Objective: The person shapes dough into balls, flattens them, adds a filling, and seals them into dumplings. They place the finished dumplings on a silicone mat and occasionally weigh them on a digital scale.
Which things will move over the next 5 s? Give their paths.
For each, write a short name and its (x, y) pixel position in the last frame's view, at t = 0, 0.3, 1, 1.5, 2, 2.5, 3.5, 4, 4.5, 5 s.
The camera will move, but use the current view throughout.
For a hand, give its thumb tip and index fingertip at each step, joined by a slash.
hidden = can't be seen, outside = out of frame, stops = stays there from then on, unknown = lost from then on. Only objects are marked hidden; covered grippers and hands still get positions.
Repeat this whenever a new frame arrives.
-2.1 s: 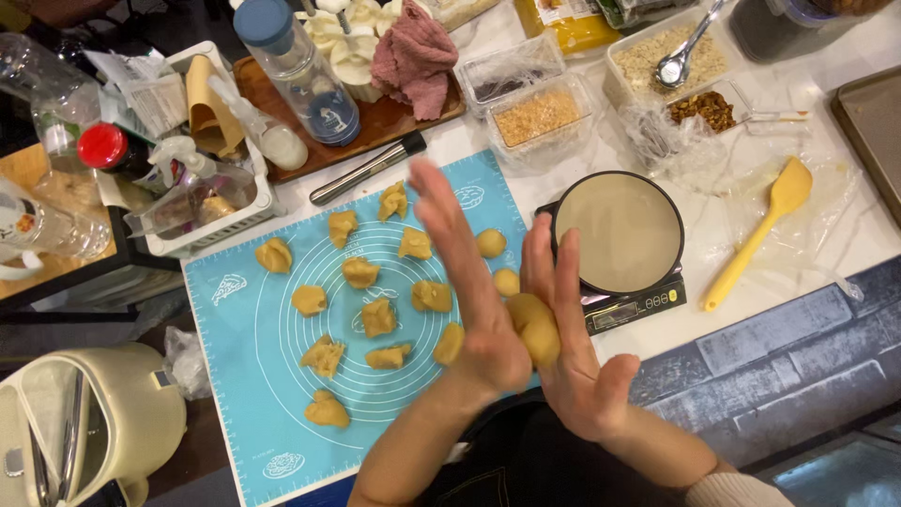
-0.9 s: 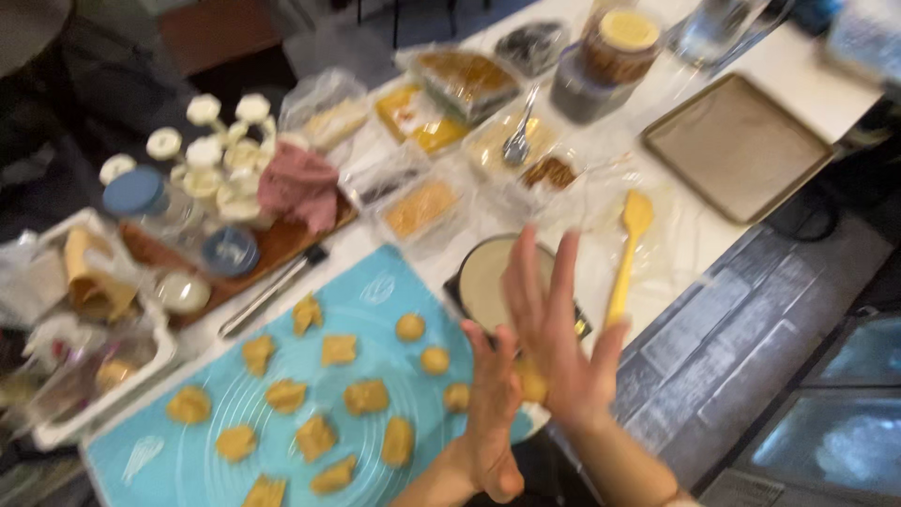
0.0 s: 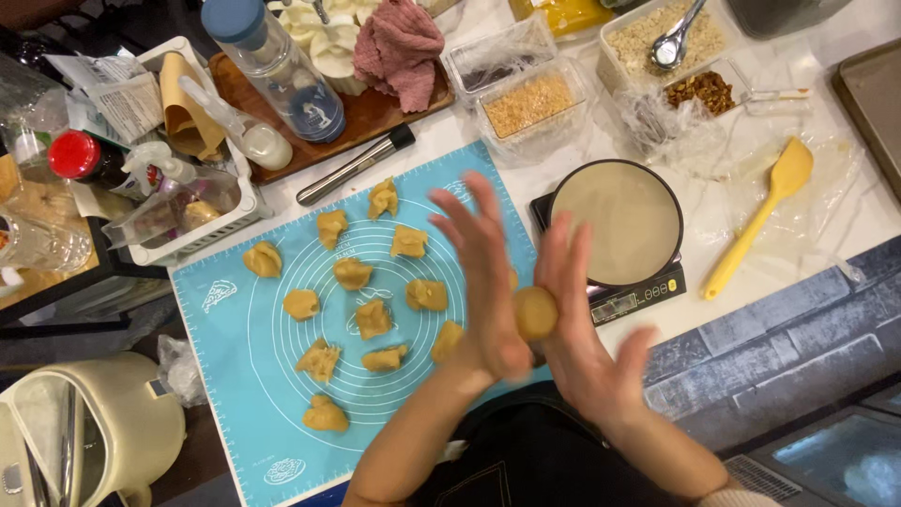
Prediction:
smooth yellow dough ball: (534, 313) (554, 333) (568, 384) (570, 368) (531, 378) (512, 351) (536, 339) (523, 346) (505, 298) (464, 218)
left hand: (556, 314)/(501, 189) (550, 449)/(523, 290) outside/(609, 335) outside/(568, 414) (563, 467)/(499, 367) (497, 433)/(450, 308) (551, 448)/(545, 317) (539, 421)/(542, 290) (602, 450)/(599, 335) (486, 212)/(496, 213)
right hand: (673, 308)/(568, 210) (628, 306)/(572, 199) (697, 299)/(616, 186) (682, 284)/(635, 175) (626, 329)/(588, 212) (612, 316)/(534, 225) (650, 309)/(615, 197) (718, 324)/(623, 222) (656, 287)/(605, 183) (655, 243)/(631, 184)

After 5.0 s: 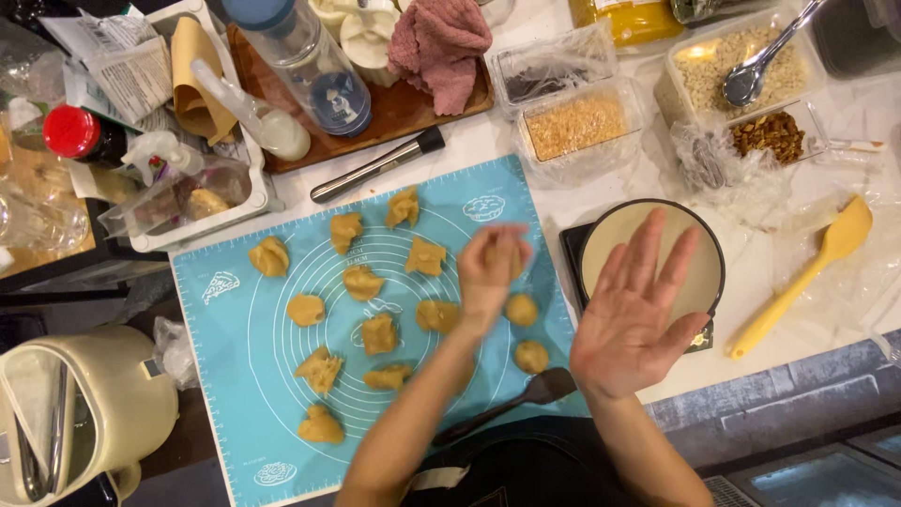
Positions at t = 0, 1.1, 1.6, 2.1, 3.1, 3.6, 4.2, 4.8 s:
smooth yellow dough ball: (496, 253) hidden hidden (487, 188) stops
yellow dough piece: (403, 207) (403, 207) (403, 207) (403, 207) (492, 238) (534, 298) (596, 391) (579, 403)
left hand: (517, 230)/(527, 229) (510, 194)/(493, 149) (511, 178)/(495, 138) (453, 127)/(440, 90) (513, 250)/(493, 206) (628, 430)/(661, 332) (569, 453)/(571, 298) outside/(674, 412)
right hand: (708, 313)/(688, 233) (687, 302)/(672, 246) (683, 310)/(667, 250) (712, 314)/(697, 256) (652, 275)/(598, 224) (655, 331)/(565, 253) (643, 274)/(525, 260) (606, 273)/(529, 239)

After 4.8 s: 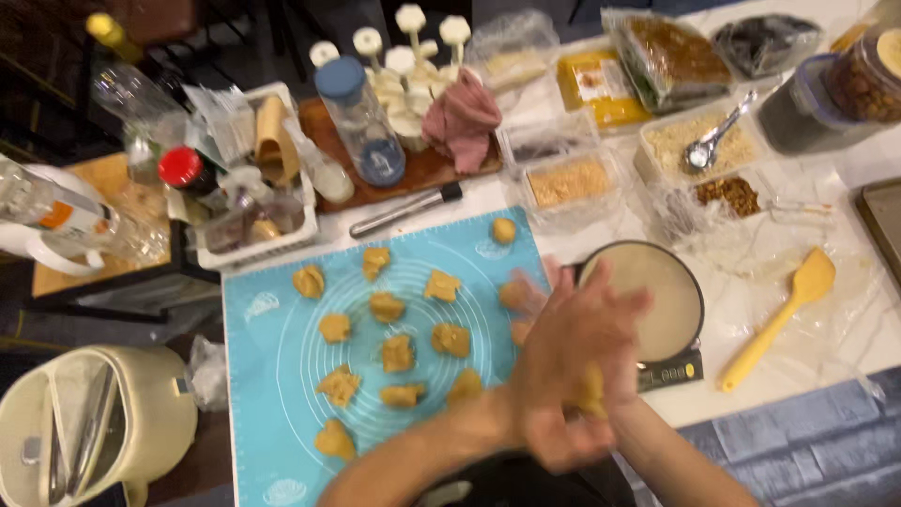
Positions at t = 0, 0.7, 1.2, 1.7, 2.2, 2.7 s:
yellow dough piece: (590, 390) (583, 363) (560, 385) (582, 377) (590, 382) (599, 387)
left hand: (630, 455)/(659, 347) (617, 260)/(532, 212) (604, 418)/(614, 321) (483, 316)/(505, 236) (656, 452)/(678, 354) (668, 430)/(682, 341)
right hand: (604, 295)/(537, 272) (616, 269)/(532, 250) (610, 340)/(567, 258) (619, 282)/(520, 262) (621, 283)/(568, 240) (699, 294)/(617, 222)

